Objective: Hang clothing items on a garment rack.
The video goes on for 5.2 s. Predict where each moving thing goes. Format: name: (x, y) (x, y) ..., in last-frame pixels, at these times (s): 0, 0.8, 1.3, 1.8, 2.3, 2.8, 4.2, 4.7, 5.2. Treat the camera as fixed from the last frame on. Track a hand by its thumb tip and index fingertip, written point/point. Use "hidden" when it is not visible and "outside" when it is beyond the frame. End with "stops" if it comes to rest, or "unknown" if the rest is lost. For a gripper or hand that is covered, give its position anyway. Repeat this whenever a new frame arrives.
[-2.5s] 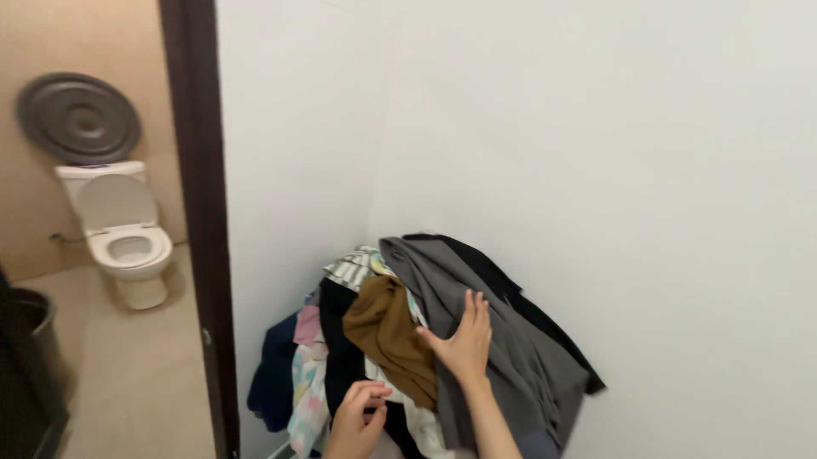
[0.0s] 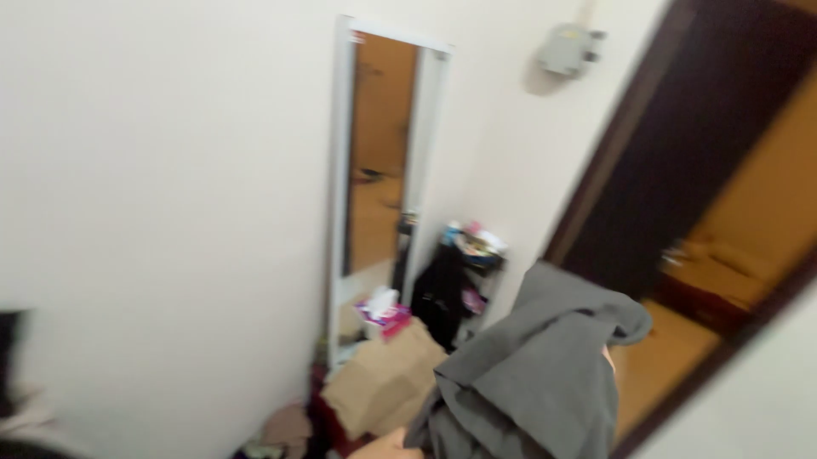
dark gray trousers: (536, 372) outside outside outside outside outside outside outside outside
right hand: (613, 359)/(570, 353) outside outside outside outside unknown

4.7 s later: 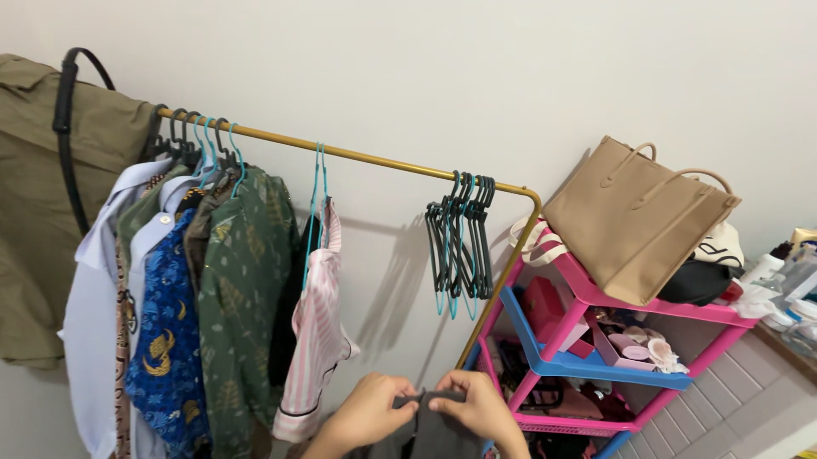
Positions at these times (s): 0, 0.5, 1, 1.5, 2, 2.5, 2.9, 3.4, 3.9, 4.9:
dark gray trousers: (421, 433) (394, 421) (416, 423) (414, 405) (425, 409) (410, 423) (397, 447) (400, 447) (413, 446) (411, 451)
left hand: (417, 409)/(411, 396) (415, 363)/(405, 367) (436, 367)/(425, 361) (412, 445)/(387, 426) (429, 457)/(421, 439) (369, 420)/(376, 416) (383, 422)/(383, 427) (390, 427)/(384, 428) (402, 427)/(396, 424) (407, 432)/(398, 425)
right hand: (433, 405)/(440, 399) (403, 411)/(420, 402) (416, 390)/(415, 371) (428, 371)/(424, 364) (449, 371)/(433, 371) (441, 394)/(451, 376) (410, 442)/(412, 443) (417, 451)/(414, 450) (422, 447)/(417, 444) (421, 451)/(421, 447)

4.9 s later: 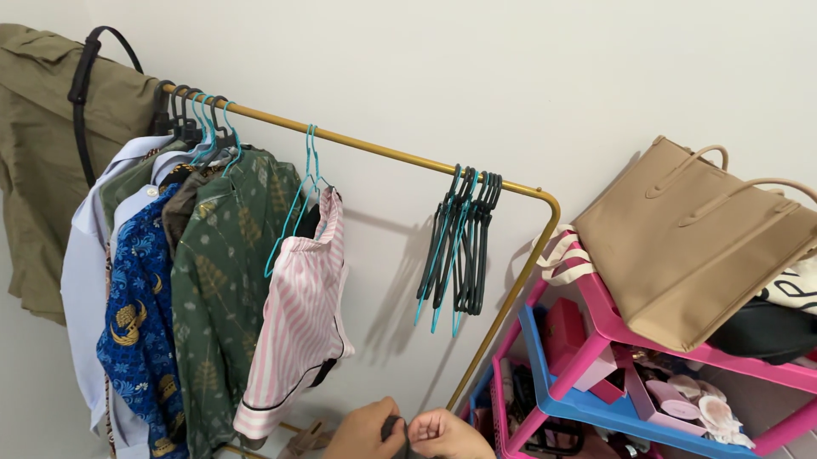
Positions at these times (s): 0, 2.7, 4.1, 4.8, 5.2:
dark gray trousers: (402, 446) (373, 406) (440, 419) (429, 419) (430, 423)
left hand: (400, 426)/(392, 417) (355, 409)/(349, 412) (424, 416)/(409, 376) (319, 390)/(336, 375) (329, 398)/(340, 402)
right hand: (413, 449)/(414, 445) (405, 410)/(404, 399) (467, 412)/(474, 404) (548, 390)/(550, 386) (559, 407)/(548, 406)

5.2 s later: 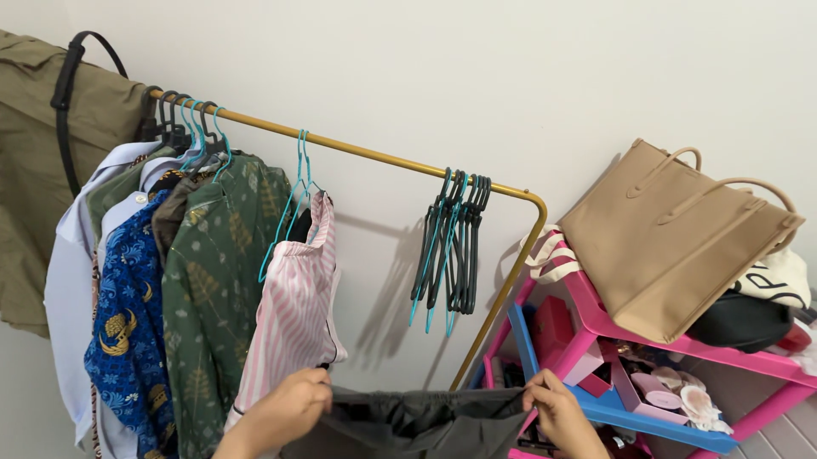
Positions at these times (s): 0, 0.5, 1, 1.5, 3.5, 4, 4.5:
dark gray trousers: (415, 427) (412, 420) (394, 414) (395, 413) (380, 412) (388, 434) (396, 436)
black plastic hanger: hidden hidden hidden hidden (475, 334) (432, 376) (397, 409)
left hand: (313, 406)/(324, 410) (310, 420)/(321, 405) (263, 395)/(275, 380) (303, 376)/(307, 357) (357, 405)/(368, 389) (361, 426)/(379, 412) (375, 429)/(390, 407)
right hand: (541, 406)/(530, 405) (530, 399)/(514, 397) (527, 419)/(528, 410) (494, 396)/(508, 381) (477, 391)/(478, 352) unknown

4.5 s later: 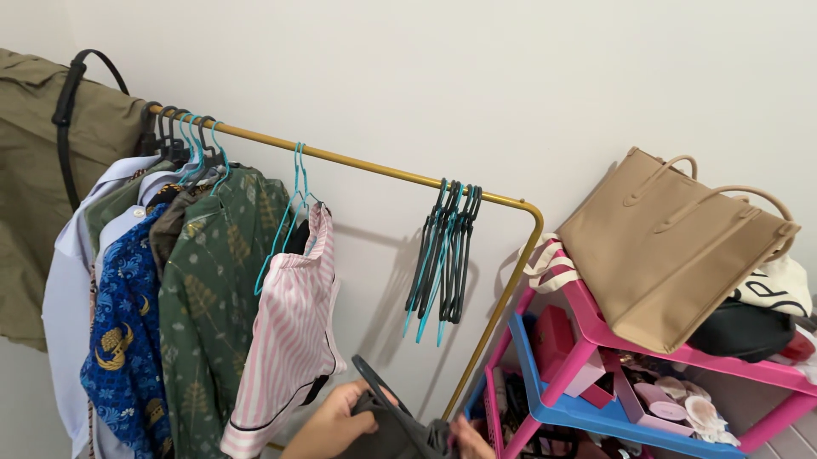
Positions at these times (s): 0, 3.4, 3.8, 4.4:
dark gray trousers: (396, 433) (275, 395) (301, 404) (335, 416)
black plastic hanger: (398, 411) hidden (422, 402) (381, 367)
left hand: (376, 426)/(390, 405) (177, 355)/(201, 343) (255, 435)/(261, 419) (342, 414)/(331, 401)

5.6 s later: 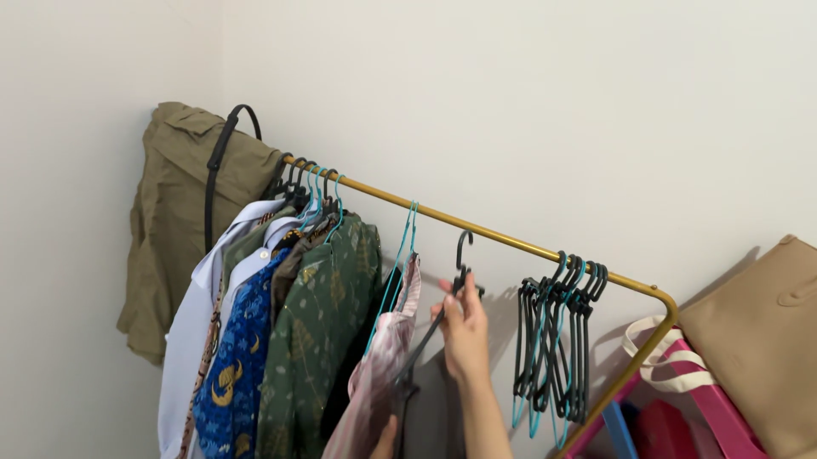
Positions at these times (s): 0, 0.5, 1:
dark gray trousers: (431, 414) (422, 369) (421, 393)
black plastic hanger: (440, 319) (437, 286) (437, 305)
right hand: (449, 299)/(465, 275) (444, 259)/(458, 242) (444, 301)/(463, 280)

